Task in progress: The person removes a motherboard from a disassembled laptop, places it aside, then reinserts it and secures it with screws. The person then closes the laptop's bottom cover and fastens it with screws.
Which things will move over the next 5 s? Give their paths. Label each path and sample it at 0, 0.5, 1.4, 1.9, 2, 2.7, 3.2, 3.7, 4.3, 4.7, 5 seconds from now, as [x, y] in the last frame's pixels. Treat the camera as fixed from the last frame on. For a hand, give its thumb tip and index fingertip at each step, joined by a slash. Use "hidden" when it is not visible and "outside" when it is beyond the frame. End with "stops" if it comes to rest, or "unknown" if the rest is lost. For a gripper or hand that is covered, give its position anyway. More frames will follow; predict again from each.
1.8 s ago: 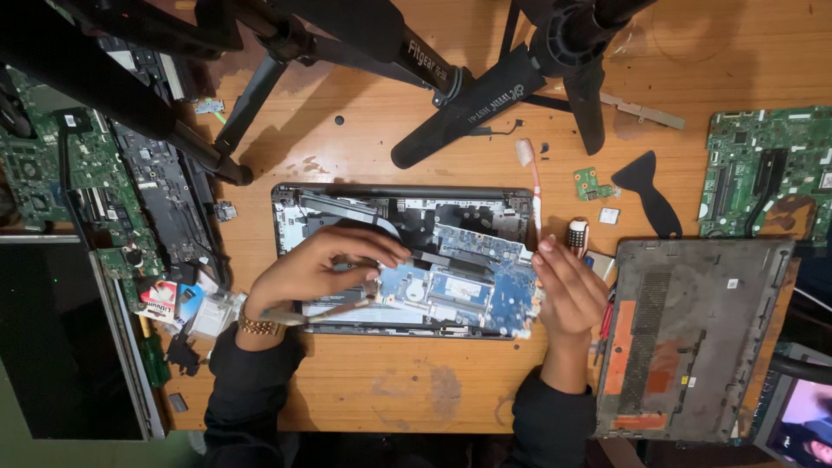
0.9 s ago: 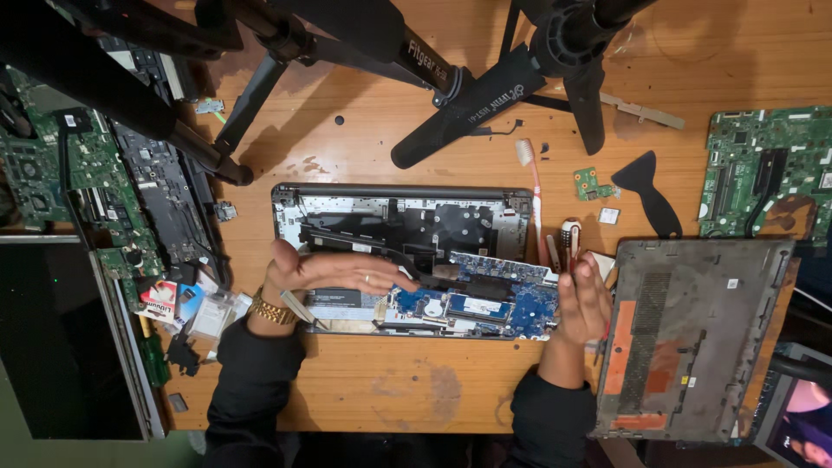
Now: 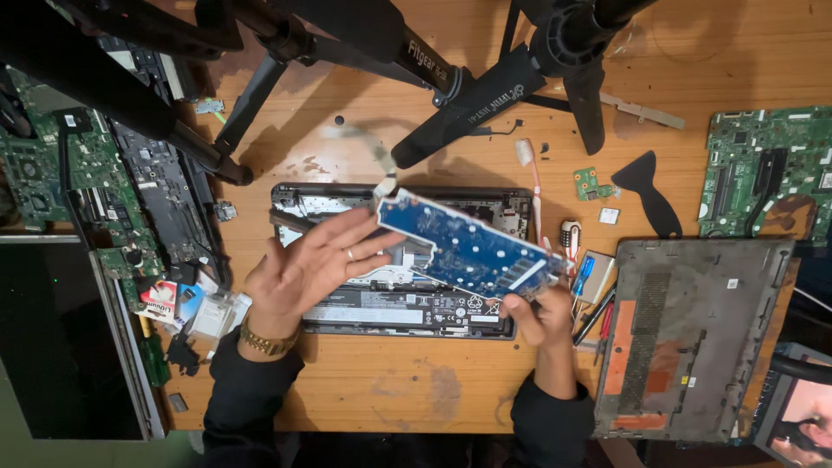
blue laptop motherboard with heat pipe: [465, 246] [465, 246] [448, 245] [413, 263] [414, 259] [431, 253] [424, 259] [433, 252] [429, 257] [410, 263] [407, 268]
left hand: [273, 241]/[364, 214] [261, 240]/[366, 209] [349, 308]/[349, 233] [433, 319]/[438, 293] [436, 318]/[435, 295] [458, 331]/[448, 316] [448, 352]/[444, 332] [448, 358]/[444, 336] [450, 350]/[450, 334] [425, 335]/[425, 317] [425, 336]/[423, 325]
right hand: [511, 294]/[501, 297] [509, 293]/[505, 297] [512, 294]/[497, 294] [477, 313]/[463, 312] [478, 311]/[464, 308] [486, 305]/[471, 297] [481, 305]/[467, 306] [487, 302]/[472, 301] [482, 306]/[471, 304] [471, 309]/[459, 309] [471, 307]/[459, 304]

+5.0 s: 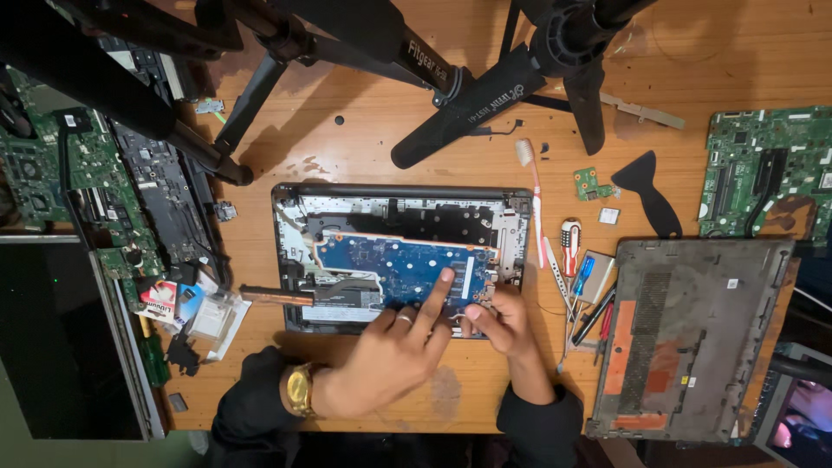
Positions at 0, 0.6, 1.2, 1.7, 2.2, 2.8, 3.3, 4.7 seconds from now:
blue laptop motherboard with heat pipe: [408, 269] [421, 263] [419, 280] [422, 297] [431, 261] [429, 261] [430, 258] [455, 292]
left hand: [426, 337]/[424, 326] [442, 350]/[462, 317] [357, 336]/[387, 296] [353, 301]/[384, 277] [370, 285]/[392, 260] [378, 285]/[400, 263] [368, 279]/[391, 256] [330, 297]/[360, 247]
right hand: [472, 308]/[460, 305] [482, 302]/[471, 304] [475, 313]/[469, 304] [494, 282]/[494, 274] [471, 303]/[465, 292] [421, 303]/[444, 256] [449, 307]/[477, 263] [527, 301]/[533, 272]

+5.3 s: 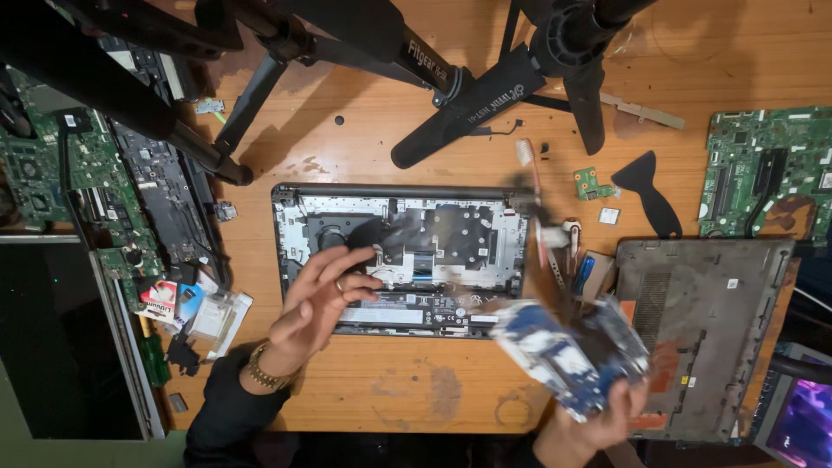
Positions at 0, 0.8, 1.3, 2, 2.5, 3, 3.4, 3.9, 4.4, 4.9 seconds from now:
blue laptop motherboard with heat pipe: [572, 348] [612, 325] [609, 326] stops
left hand: [309, 303]/[344, 248] [330, 294]/[323, 278] [329, 285]/[317, 259] [341, 278]/[310, 216] [281, 244]/[250, 205] [278, 243]/[251, 204] [261, 236]/[231, 194] [263, 239]/[232, 196] [266, 241]/[239, 199] [268, 242]/[244, 202]
right hand: [618, 381]/[621, 354] [624, 391]/[639, 366] [601, 400]/[641, 394] [344, 304]/[340, 262] [339, 305]/[329, 267] [342, 301]/[344, 272] [363, 287]/[342, 260] [337, 290]/[341, 256] stops

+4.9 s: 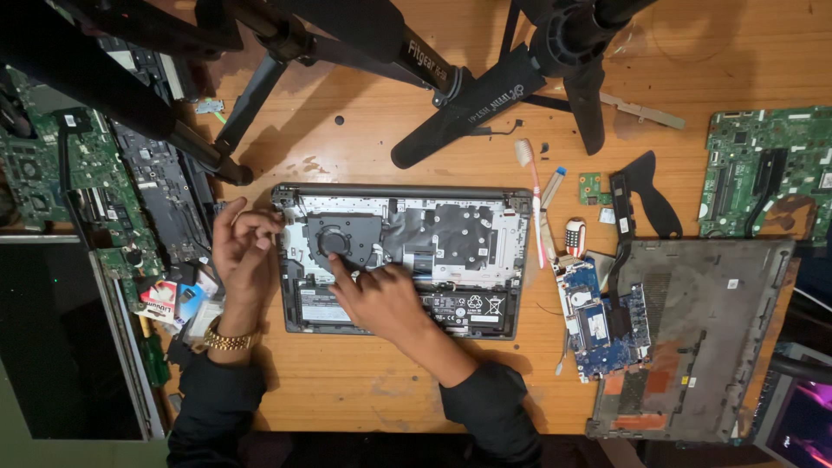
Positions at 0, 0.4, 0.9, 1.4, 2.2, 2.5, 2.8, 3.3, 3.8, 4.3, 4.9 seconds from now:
blue laptop motherboard with heat pipe: [605, 320] [605, 320] [605, 320] [598, 312] [491, 309] [448, 264] [442, 251] [449, 245] stops
left hand: [267, 241]/[243, 200] [274, 239]/[263, 212] [261, 233]/[257, 218] [260, 235]/[254, 214] [300, 247]/[296, 226] [309, 253]/[292, 226] [317, 296]/[280, 219] [291, 280]/[277, 211] [297, 271]/[279, 210] [311, 255]/[287, 210] [310, 248]/[287, 211]
right hand: [333, 290]/[336, 255] [335, 294]/[337, 267] [534, 368]/[546, 354] [564, 322]/[629, 283] [528, 341]/[511, 319] [430, 288]/[421, 272] [417, 284]/[414, 272] [430, 278]/[427, 264] [433, 275]/[428, 262] [435, 276]/[427, 258] [494, 266]/[494, 256]

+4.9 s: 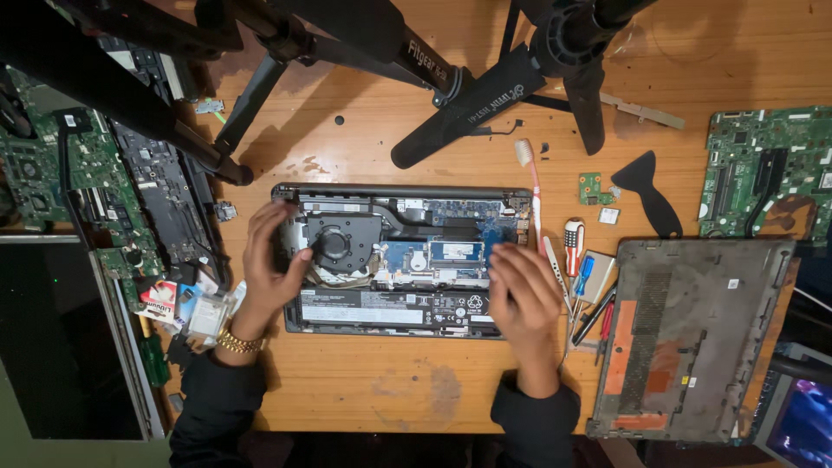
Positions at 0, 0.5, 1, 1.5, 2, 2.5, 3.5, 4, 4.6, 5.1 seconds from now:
left hand: [309, 247]/[286, 210] [323, 267]/[306, 241] [417, 346]/[415, 293] [414, 340]/[410, 301] [422, 339]/[421, 303] [417, 292]/[413, 252] [408, 284]/[411, 256] [405, 280]/[416, 261] [411, 292]/[418, 280] [425, 287]/[407, 287]
right hand: [493, 264]/[493, 254] [443, 280]/[458, 272] [452, 293]/[461, 274] [438, 296]/[451, 299] [435, 297]/[445, 291] [431, 299]/[430, 291] [445, 294]/[452, 286] [425, 308]/[441, 306] [426, 305]/[437, 299] [552, 258]/[581, 256]

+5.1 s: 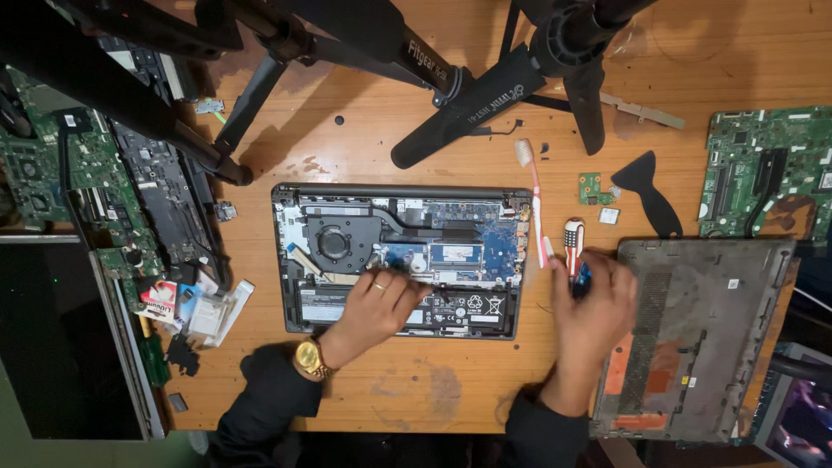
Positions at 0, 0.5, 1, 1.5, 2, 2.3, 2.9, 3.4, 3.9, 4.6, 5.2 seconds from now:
screwdriver with stars-and-stripes handle: [573, 252] [623, 346] [595, 336] [559, 338] [540, 323] [547, 327] [582, 324] [578, 296] hidden hidden hidden
left hand: [426, 288]/[408, 289] [425, 301]/[409, 282] [430, 320]/[424, 300] [426, 325]/[412, 308] [423, 326]/[410, 315] [418, 323]/[407, 316] [424, 314]/[420, 266] [477, 266]/[487, 221] [478, 266]/[489, 221] [485, 274]/[487, 224] [491, 234]/[503, 214]
right hand: [554, 260]/[583, 257] [612, 343]/[649, 342] [577, 333]/[600, 317] [546, 329]/[567, 323] [534, 321]/[544, 310] [538, 320]/[551, 309] [566, 311]/[594, 304] [563, 289]/[585, 286] [541, 278]/[548, 271] [513, 210]/[513, 201] [514, 206]/[517, 200]

